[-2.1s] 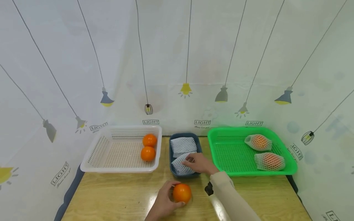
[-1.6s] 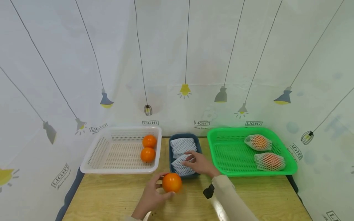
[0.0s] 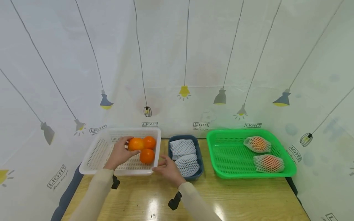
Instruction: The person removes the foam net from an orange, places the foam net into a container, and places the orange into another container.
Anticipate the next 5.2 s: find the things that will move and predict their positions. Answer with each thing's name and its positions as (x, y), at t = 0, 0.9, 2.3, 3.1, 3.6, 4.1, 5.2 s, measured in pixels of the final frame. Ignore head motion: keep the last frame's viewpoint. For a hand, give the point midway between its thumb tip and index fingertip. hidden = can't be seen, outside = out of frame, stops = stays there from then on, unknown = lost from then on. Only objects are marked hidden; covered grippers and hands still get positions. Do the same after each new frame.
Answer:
left hand: (140, 143) (137, 140) (142, 135) (151, 139) (156, 150) (159, 159) (158, 161)
right hand: (158, 159) (157, 160) (157, 161) (159, 159) (173, 153) (190, 148) (228, 147)

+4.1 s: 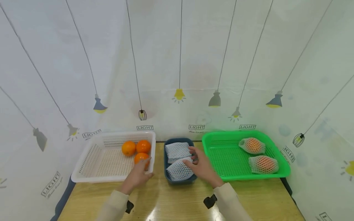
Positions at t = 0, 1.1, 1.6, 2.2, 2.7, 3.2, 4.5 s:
orange: (266, 165) (266, 165) hidden hidden hidden (256, 163) (226, 160)
white foam net: (264, 165) (264, 165) (264, 165) (255, 164) (255, 165) (247, 162) (223, 158)
right hand: (186, 151) (224, 149) (237, 154) (254, 160) (254, 159) (242, 158) (222, 156)

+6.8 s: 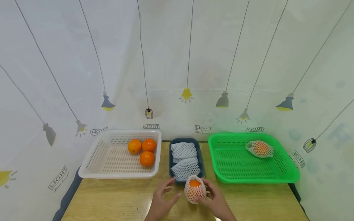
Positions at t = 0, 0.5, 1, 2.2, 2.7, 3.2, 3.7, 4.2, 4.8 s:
orange: (195, 190) (189, 199) (188, 202) (190, 203) (189, 204) stops
white foam net: (195, 191) (189, 200) (188, 202) (189, 203) (189, 204) (187, 204) stops
left hand: (178, 182) (184, 190) (187, 193) (186, 193) (187, 197) (183, 196) (184, 193) (187, 194) (184, 195)
right hand: (197, 184) (190, 192) (188, 194) (190, 194) (189, 197) (189, 196) (188, 193) (189, 194) (191, 194)

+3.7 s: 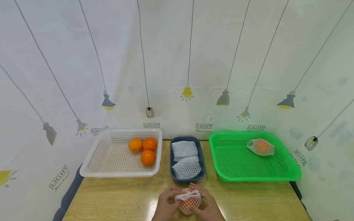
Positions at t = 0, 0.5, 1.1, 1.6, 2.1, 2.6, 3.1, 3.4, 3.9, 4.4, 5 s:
white foam net: (189, 201) (189, 200) (188, 200) (188, 199) (186, 200) (187, 200) (187, 199) (187, 199) (189, 188) (192, 166) (185, 149)
left hand: (185, 191) (188, 193) (185, 193) (186, 191) (183, 194) (183, 192) (185, 194) (187, 195) (187, 194) (188, 197) (187, 198)
right hand: (189, 191) (190, 193) (192, 193) (189, 191) (189, 195) (193, 194) (191, 193) (192, 193) (193, 181) (196, 163) (192, 147)

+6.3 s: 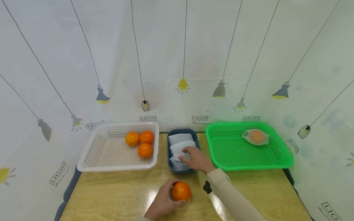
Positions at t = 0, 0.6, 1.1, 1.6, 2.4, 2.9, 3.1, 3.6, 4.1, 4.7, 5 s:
orange: (181, 192) (162, 172) (142, 153) (131, 145) (129, 150) stops
left hand: (183, 186) (164, 168) (145, 149) (136, 142) (136, 147) (137, 147) (137, 147) (141, 138) (148, 142) (158, 154) (158, 157)
right hand: (181, 153) (176, 151) (167, 151) (160, 152) (157, 154) (157, 154) (157, 154) (157, 155) (161, 154) (177, 150) (191, 145)

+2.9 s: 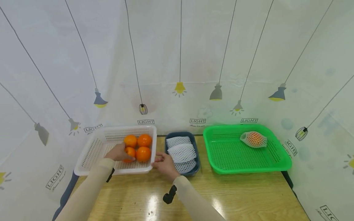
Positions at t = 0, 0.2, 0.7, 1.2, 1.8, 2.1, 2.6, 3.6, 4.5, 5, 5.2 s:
left hand: (135, 150) (135, 150) (138, 141) (146, 145) (156, 157) (156, 159) stops
right hand: (155, 157) (155, 157) (155, 158) (158, 157) (174, 153) (188, 148) (207, 142) (239, 137) (245, 137) (248, 138) (248, 138)

